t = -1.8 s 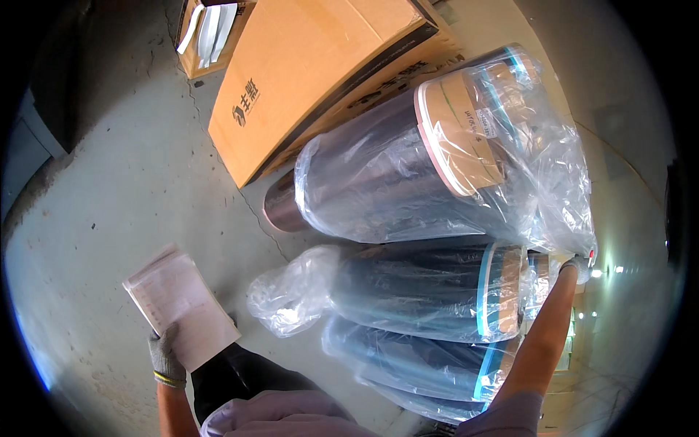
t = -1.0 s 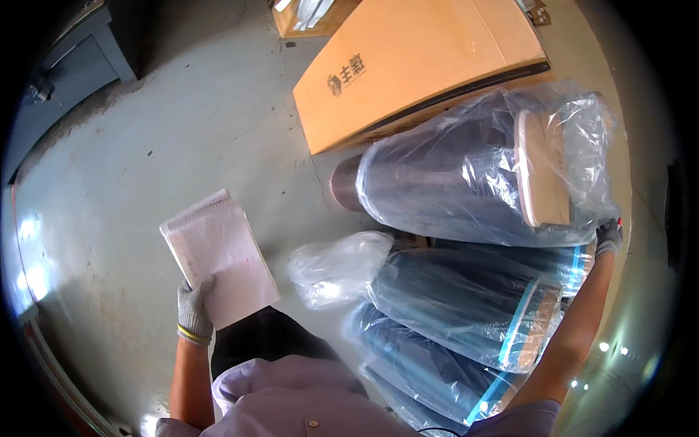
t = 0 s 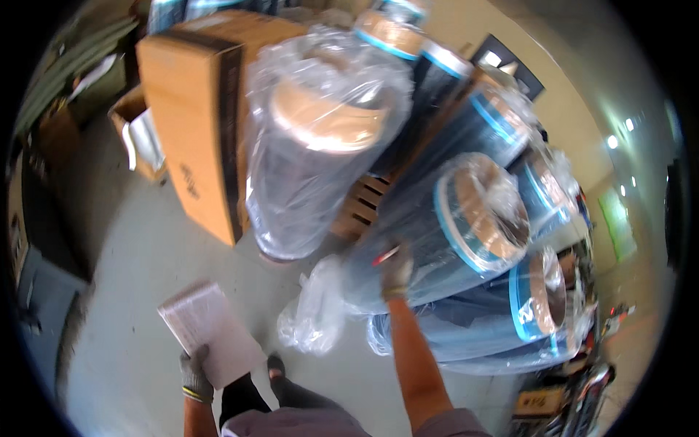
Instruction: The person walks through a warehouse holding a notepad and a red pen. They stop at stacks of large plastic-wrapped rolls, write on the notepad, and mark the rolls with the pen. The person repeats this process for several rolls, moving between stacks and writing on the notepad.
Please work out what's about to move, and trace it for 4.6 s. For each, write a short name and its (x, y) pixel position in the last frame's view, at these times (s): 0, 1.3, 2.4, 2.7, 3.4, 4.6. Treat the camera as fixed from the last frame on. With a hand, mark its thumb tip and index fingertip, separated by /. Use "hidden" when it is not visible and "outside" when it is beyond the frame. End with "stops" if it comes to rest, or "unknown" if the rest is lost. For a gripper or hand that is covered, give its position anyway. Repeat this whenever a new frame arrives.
white paper notepad: (212, 333) (170, 323) (140, 241) (155, 85) (208, 36) (199, 38)
red and white pen: (387, 256) (380, 133) (374, 149) (362, 140) (356, 145) (561, 370)
dark film roll with cardboard core and white tape: (313, 147) (298, 157) (307, 147) (319, 133) (326, 126) (318, 111)
large clear plastic cover bag: (319, 131) (304, 145) (319, 140) (328, 128) (336, 127) (440, 206)
left hand: (206, 349)/(206, 336) (164, 337)/(168, 328) (133, 251)/(140, 247) (144, 107)/(152, 106) (196, 38)/(199, 41) (299, 118)/(297, 77)
right hand: (389, 247)/(389, 240) (369, 127)/(371, 118) (362, 141)/(373, 136) (351, 133)/(362, 130) (354, 138)/(359, 134) (551, 357)/(543, 354)

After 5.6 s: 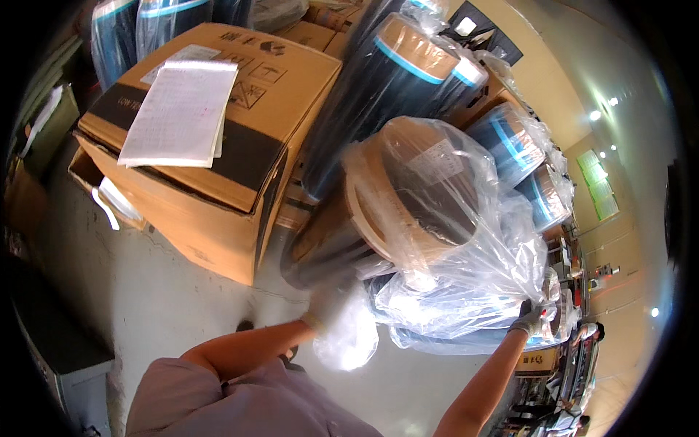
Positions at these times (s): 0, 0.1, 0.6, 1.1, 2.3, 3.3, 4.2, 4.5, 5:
red and white pen: (543, 312) (535, 312) (475, 309) (412, 326) (449, 345) (444, 389) (233, 354) (288, 339) (393, 313)
left hand: (354, 287)/(355, 271) (330, 265)/(328, 252) (362, 227)/(344, 215) (303, 332)/(304, 321) (396, 361)/(411, 294) (345, 386)/(372, 379) (168, 354)/(165, 351) (183, 372)/(177, 372) (217, 364)/(209, 365)
right hand: (542, 294)/(537, 296) (533, 289)/(531, 293) (476, 295)/(504, 289) (423, 305)/(435, 282) (455, 344)/(440, 295) (466, 393)/(437, 354) (231, 362)/(199, 312) (297, 351)/(263, 316) (391, 292)/(380, 277)

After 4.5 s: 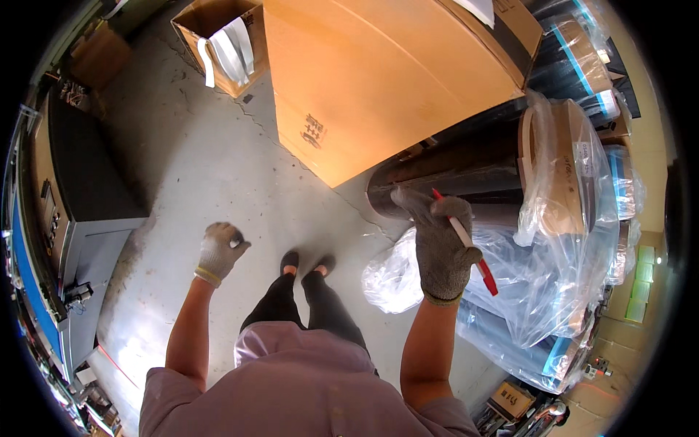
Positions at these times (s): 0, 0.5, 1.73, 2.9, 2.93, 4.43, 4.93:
red and white pen: (464, 240) (534, 262) (510, 196) (514, 188) (514, 190) (579, 250) (565, 243)
dark film roll with cardboard core and white tape: (497, 177) (497, 177) (525, 181) (524, 177) (524, 177) (521, 178) (518, 170)
large clear plastic cover bag: (559, 219) (559, 219) (559, 219) (559, 219) (559, 219) (569, 207) (564, 197)
left hand: (246, 246)/(238, 243) (284, 251)/(272, 249) (491, 169)/(494, 162) (408, 197)/(405, 194) (403, 197)/(400, 194) (472, 204)/(477, 202) (501, 170)/(503, 168)
right hand: (476, 256)/(436, 205) (547, 240)/(533, 224) (508, 185)/(521, 172) (520, 179)/(520, 178) (520, 181)/(520, 181) (580, 231)/(594, 224) (565, 226)/(577, 221)

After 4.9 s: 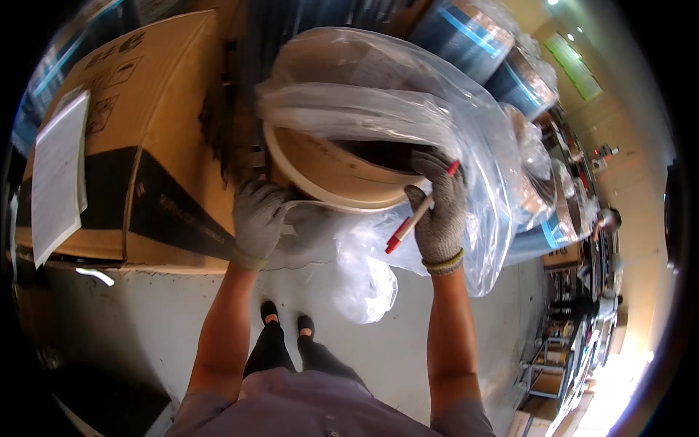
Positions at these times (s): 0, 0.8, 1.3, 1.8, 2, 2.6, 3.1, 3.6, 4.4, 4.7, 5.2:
red and white pen: (422, 209) (411, 204) (411, 202) (411, 201) (416, 202) (456, 200) (381, 295) hidden hidden (519, 71) (466, 159)
dark film roll with cardboard core and white tape: (333, 153) (316, 157) (325, 155) (323, 148) (326, 151) (337, 148) stops
large clear plastic cover bag: (404, 126) (397, 120) (399, 120) (402, 119) (409, 123) (388, 119) (375, 166) (364, 174) (402, 159) (416, 125) (419, 138)
left hand: (291, 201)/(291, 197) (293, 229)/(289, 219) (296, 202)/(294, 185) (277, 172)/(285, 167) (285, 182)/(293, 179) (341, 198)/(342, 175) (260, 171)/(264, 163) (271, 217)/(270, 217) (244, 148)/(252, 143) (261, 224)/(256, 227) (259, 185)/(252, 185)
right hand: (407, 188)/(418, 166) (414, 176)/(422, 158) (413, 180)/(424, 160) (409, 181)/(424, 160) (415, 178)/(426, 161) (457, 179)/(457, 177) (373, 280)/(386, 269) (341, 333)/(343, 322) (517, 196)/(514, 173) (481, 84)/(478, 64) (352, 241)/(353, 231)

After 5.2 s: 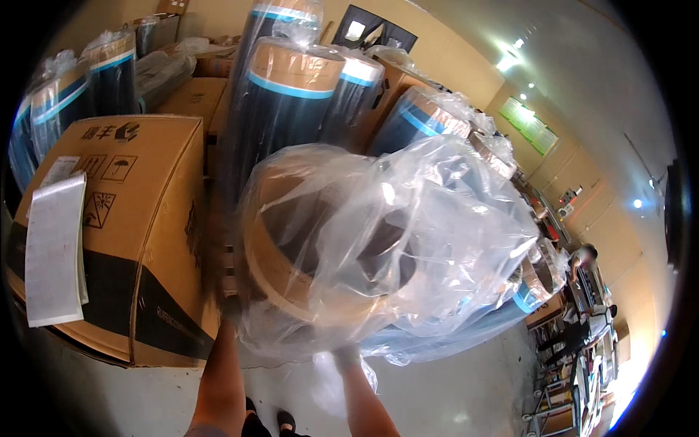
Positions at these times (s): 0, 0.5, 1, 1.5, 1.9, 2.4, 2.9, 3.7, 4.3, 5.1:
red and white pen: (430, 266) (396, 316) (374, 346) hidden hidden hidden (339, 346) (343, 330) (331, 333) (309, 364)
large clear plastic cover bag: (388, 240) (394, 238) (415, 253) (353, 234) (342, 245) (323, 252) (281, 225) (292, 238) (320, 243) (308, 263)
left hand: (236, 288)/(230, 287) (240, 320)/(233, 321) (255, 315)/(258, 314) (242, 343)/(240, 344) (253, 326)/(241, 321) (252, 318)/(251, 314) (223, 360)/(220, 359) (217, 401)/(211, 394) (200, 401)/(196, 392) (106, 373)/(105, 364)
right hand: (329, 342)/(329, 333) (338, 341)/(339, 340) (364, 336)/(366, 336) (332, 339)/(337, 337) (366, 327)/(379, 313) (382, 306)/(385, 299) (324, 349)/(325, 348) (334, 328)/(336, 331) (322, 328)/(324, 336) (293, 329)/(263, 323)

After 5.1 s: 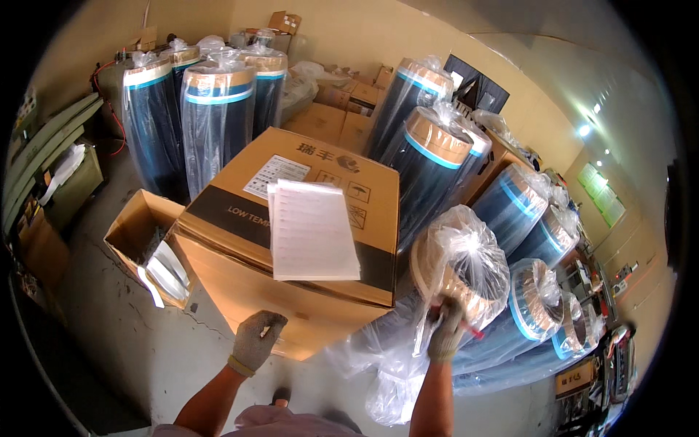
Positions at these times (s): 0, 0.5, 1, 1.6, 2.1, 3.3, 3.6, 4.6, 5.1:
white paper notepad: (313, 231) (317, 230) (377, 262) (485, 386) (490, 423) (480, 409) (487, 416) (511, 431) (503, 428)
red and white pen: (459, 321) (344, 184) (450, 228) (521, 373) (532, 434) (520, 422) (511, 420) outside (520, 433)
large clear plastic cover bag: (442, 279) (405, 274) stops
left hand: (283, 328)/(283, 320) (285, 284)/(284, 264) (303, 257)/(290, 210) (455, 388)/(461, 369) (488, 422)/(489, 412) (484, 408)/(482, 401) (488, 417)/(487, 408) (521, 430)/(515, 426) (513, 426)/(507, 423)
right hand: (459, 300)/(436, 300) (329, 193)/(330, 176) (418, 233)/(437, 204) (514, 366)/(527, 349) (538, 421)/(534, 413) (522, 413)/(517, 407) (509, 413)/(508, 407) (523, 430)/(521, 426) (518, 426)/(517, 422)

